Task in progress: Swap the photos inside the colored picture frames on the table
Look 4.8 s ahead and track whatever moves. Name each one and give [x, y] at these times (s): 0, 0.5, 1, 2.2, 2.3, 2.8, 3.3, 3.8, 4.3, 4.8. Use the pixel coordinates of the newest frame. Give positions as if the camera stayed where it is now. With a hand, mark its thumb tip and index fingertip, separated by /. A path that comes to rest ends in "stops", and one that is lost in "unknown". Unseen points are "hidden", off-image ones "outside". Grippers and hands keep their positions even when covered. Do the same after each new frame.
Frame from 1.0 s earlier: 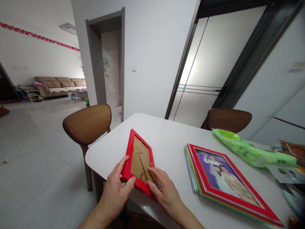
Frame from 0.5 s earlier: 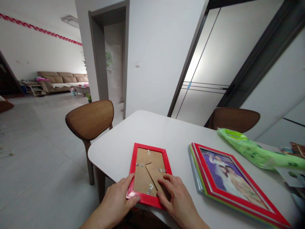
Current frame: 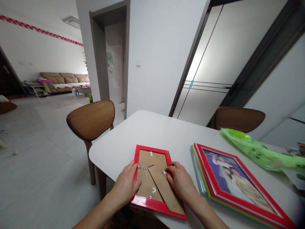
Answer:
red picture frame: [155, 179] [154, 177] [159, 180] [161, 182] [163, 182] [164, 183] [165, 183] [165, 185] [165, 182] [165, 182]
brown backing board with stand: [154, 177] [153, 175] [158, 178] [162, 180] [163, 179] [140, 170] [123, 170] [117, 168] stops
photo of couple in red dress and dark suit: hidden hidden hidden hidden hidden [165, 182] [164, 182] [164, 176] [135, 169] [138, 172]
left hand: [138, 180]/[139, 163] [138, 180]/[139, 164] [142, 183]/[143, 168] [144, 185]/[143, 168] [145, 185]/[143, 168] [128, 162]/[128, 164] [112, 164]/[111, 154] [171, 208]/[181, 185] [120, 175]/[121, 163] [122, 181]/[124, 172]
right hand: [168, 172]/[164, 171] [157, 192]/[151, 189] [148, 175]/[145, 172] [166, 189]/[163, 176] [168, 187]/[163, 175] [170, 174]/[169, 165] [182, 176]/[183, 162] [179, 171]/[185, 158] [181, 174]/[180, 164] [175, 173]/[174, 165]

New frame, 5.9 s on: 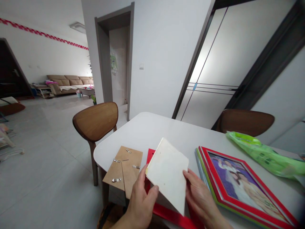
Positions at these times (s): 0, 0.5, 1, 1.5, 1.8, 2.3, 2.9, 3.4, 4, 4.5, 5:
red picture frame: [168, 186] [167, 184] [167, 184] [168, 183] [168, 183] [168, 183] [166, 180] [168, 180] [166, 178] [165, 180] [165, 181]
brown backing board with stand: [124, 169] [124, 169] [124, 169] [125, 170] [129, 162] [172, 181] [168, 177] [169, 175] [167, 173] [165, 176] [163, 177]
photo of couple in red dress and dark suit: [168, 174] [168, 181] [168, 180] [166, 180] [169, 182] hidden hidden hidden hidden hidden hidden
left hand: [153, 184]/[148, 165] [147, 209]/[152, 188] [150, 209]/[154, 195] [111, 186]/[119, 171] [121, 174]/[127, 168] [167, 204]/[173, 197] [162, 214]/[164, 199] [164, 214]/[161, 198] [159, 212]/[159, 200] [160, 217]/[159, 200] [160, 219]/[158, 204]
right hand: [180, 170]/[178, 163] [177, 171]/[172, 165] [176, 169]/[175, 168] [161, 176]/[160, 168] [135, 178]/[135, 164] [188, 210]/[183, 193] [182, 182]/[178, 176] [180, 177]/[176, 175] [167, 208]/[159, 199] [154, 173]/[149, 171] [151, 171]/[150, 176]

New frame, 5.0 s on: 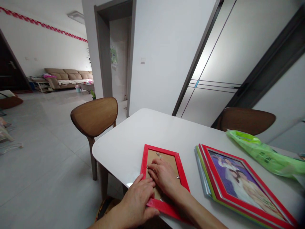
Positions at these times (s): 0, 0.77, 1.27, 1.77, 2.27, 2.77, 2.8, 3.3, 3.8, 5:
red picture frame: [164, 178] [165, 181] [164, 179] [210, 168] [264, 180] [227, 167] [220, 162] [155, 130] [161, 131] [160, 133]
brown backing board with stand: [164, 176] [164, 180] [165, 176] [178, 156] hidden hidden hidden hidden hidden hidden
photo of couple in red dress and dark suit: hidden hidden hidden [217, 170] [263, 177] [227, 165] [219, 160] [156, 129] [161, 130] [162, 133]
stack of colored frames with purple photo on top: [240, 181] [240, 181] [240, 181] [240, 181] [240, 181] [217, 173] [211, 168] [155, 136] [157, 133] [157, 133]
left hand: [158, 216]/[157, 201] [158, 217]/[158, 197] [157, 205]/[157, 196] [203, 181]/[175, 146] [239, 185]/[225, 164] [207, 172]/[199, 162] [201, 168]/[193, 158] [144, 135]/[144, 134] [175, 124]/[161, 103] [152, 146]/[157, 147]
right hand: [150, 168]/[149, 173] [159, 152]/[159, 155] [188, 159]/[183, 157] [221, 174]/[201, 166] [273, 174]/[264, 175] [253, 182]/[236, 175] [244, 178]/[228, 171] [166, 134]/[164, 135] [178, 129]/[191, 106] [159, 152]/[158, 146]

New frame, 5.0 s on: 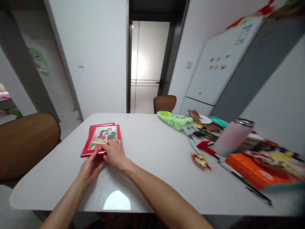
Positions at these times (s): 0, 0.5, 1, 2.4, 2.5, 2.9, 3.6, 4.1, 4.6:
red picture frame: [102, 138] [141, 173] [117, 180] [115, 183] [114, 183] [113, 182] [114, 182] [115, 181] [117, 182]
brown backing board with stand: hidden [159, 171] [129, 177] [106, 183] [104, 183] [103, 182] [105, 181] [106, 177] [74, 191]
photo of couple in red dress and dark suit: [104, 137] hidden hidden hidden hidden hidden hidden hidden [118, 180]
right hand: [105, 155]/[103, 151] [148, 154]/[147, 142] [130, 171]/[131, 162] [101, 176]/[101, 180] [104, 176]/[102, 178] [115, 203]/[112, 206] [110, 166]/[108, 160] [124, 182]/[117, 175] [130, 166]/[130, 157]

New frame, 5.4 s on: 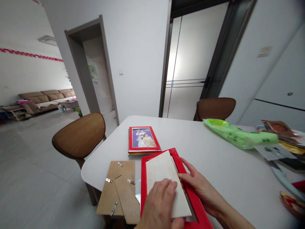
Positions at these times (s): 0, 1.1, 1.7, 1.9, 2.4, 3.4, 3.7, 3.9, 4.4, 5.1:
red picture frame: [167, 193] [165, 190] [165, 190] [165, 190] [167, 191] [165, 190] [165, 190] [165, 190] [162, 187] [165, 187]
brown backing board with stand: [119, 190] [119, 190] [119, 190] [119, 190] [119, 190] [118, 184] [151, 188] [163, 186] [160, 183] [163, 183]
photo of couple in red dress and dark suit: [165, 184] [140, 186] [154, 178] [169, 186] [167, 186] [166, 189] [166, 189] hidden hidden hidden
left hand: [177, 218]/[179, 185] [144, 216]/[146, 188] [145, 183]/[143, 170] [147, 193]/[143, 175] [154, 216]/[157, 196] [104, 206]/[110, 187] [140, 219]/[145, 193] [158, 220]/[158, 192] outside/[161, 198] outside/[159, 210]
right hand: [176, 171]/[177, 158] [152, 177]/[151, 168] [164, 172]/[158, 166] [177, 173]/[171, 163] [174, 172]/[167, 167] [121, 208]/[120, 187] [170, 211]/[160, 191] [185, 209]/[174, 193] [181, 205]/[172, 190] [176, 176]/[173, 177]

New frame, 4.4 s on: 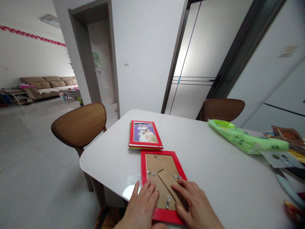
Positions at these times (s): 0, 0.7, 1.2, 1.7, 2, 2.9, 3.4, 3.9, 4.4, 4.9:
red picture frame: [163, 183] [165, 183] [165, 183] [163, 184] [163, 184] [159, 184] [158, 184] [159, 186] [160, 189] [161, 190]
brown backing board with stand: [163, 180] [165, 180] [165, 179] [163, 180] [163, 180] [158, 181] [156, 182] [156, 184] [157, 187] [159, 189]
left hand: outside/[160, 194] [158, 226]/[156, 205] [168, 227]/[164, 206] outside/[165, 212] outside/[166, 211] [157, 227]/[155, 210] outside/[152, 212] outside/[152, 212] outside/[153, 214] outside/[151, 218]
right hand: [180, 202]/[171, 186] [177, 173]/[173, 174] [176, 172]/[174, 172] [174, 173]/[171, 172] [174, 174]/[172, 178] [168, 215]/[157, 208] [159, 206]/[162, 215] [145, 171]/[144, 175] [153, 156]/[153, 159] [152, 158]/[153, 160]

